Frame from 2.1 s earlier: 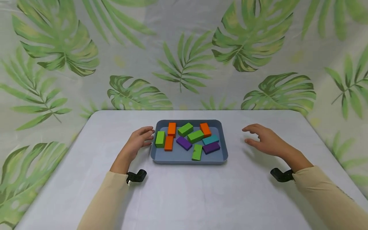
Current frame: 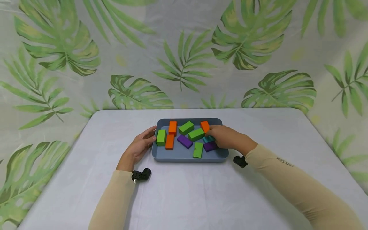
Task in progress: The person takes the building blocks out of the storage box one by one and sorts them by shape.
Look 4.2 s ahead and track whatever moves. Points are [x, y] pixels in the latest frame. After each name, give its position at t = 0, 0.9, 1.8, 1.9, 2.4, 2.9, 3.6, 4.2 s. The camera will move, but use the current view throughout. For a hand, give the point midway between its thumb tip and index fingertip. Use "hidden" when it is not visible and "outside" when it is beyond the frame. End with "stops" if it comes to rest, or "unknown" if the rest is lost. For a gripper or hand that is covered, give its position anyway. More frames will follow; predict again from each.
teal rectangular block: [209, 139] [207, 136] [209, 134] [211, 132] [232, 121] [238, 120] [234, 121] [233, 121]
right hand: [213, 138] [208, 137] [209, 134] [212, 132] [233, 120] [239, 118] [237, 119] [236, 119]

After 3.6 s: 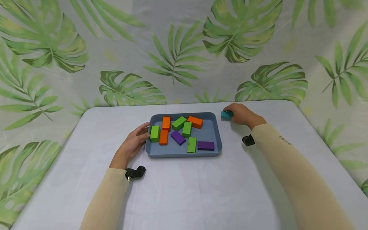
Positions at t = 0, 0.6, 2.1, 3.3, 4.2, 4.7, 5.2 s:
purple rectangular block: [206, 146] [206, 146] [206, 146] [204, 146] [205, 136] [228, 122] [246, 112]
right hand: [230, 113] [229, 113] [227, 113] [204, 146] [206, 137] [228, 123] [246, 113]

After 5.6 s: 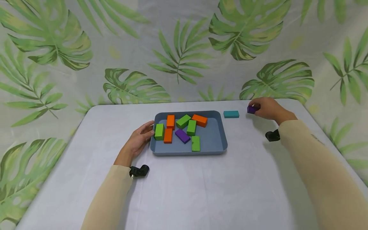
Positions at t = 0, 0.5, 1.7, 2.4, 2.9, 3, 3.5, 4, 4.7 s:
purple rectangular block: [253, 109] [254, 113] [246, 114] stops
right hand: [254, 110] [255, 113] [247, 114] [247, 114] [246, 114] [246, 114] [245, 114] [239, 108] [199, 138]

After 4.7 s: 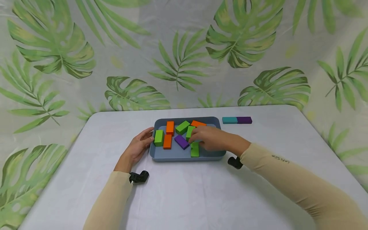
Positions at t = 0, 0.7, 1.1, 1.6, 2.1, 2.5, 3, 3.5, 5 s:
green rectangular block: [195, 150] [197, 151] [196, 151] [197, 145] [203, 137] [227, 134] [265, 131] [271, 136] [262, 122]
right hand: [197, 143] [199, 150] [197, 151] [197, 145] [202, 139] [225, 135] [263, 133] [270, 137] [261, 123]

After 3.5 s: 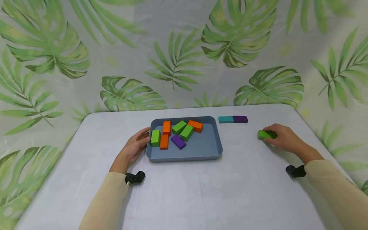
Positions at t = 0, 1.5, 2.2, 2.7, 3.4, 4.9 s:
green rectangular block: [266, 135] [258, 121] [255, 118] stops
right hand: [265, 135] [257, 122] [255, 119] [253, 118] [252, 118] [182, 128]

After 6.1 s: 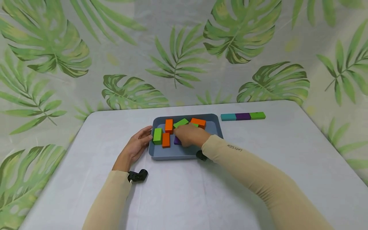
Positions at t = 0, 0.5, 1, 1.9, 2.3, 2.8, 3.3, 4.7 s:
purple rectangular block: [179, 140] [178, 140] [188, 128] [242, 123] [242, 128] [237, 131] [237, 128] [235, 123]
right hand: [183, 140] [182, 140] [191, 127] [243, 124] [243, 127] [239, 131] [240, 130] [240, 124]

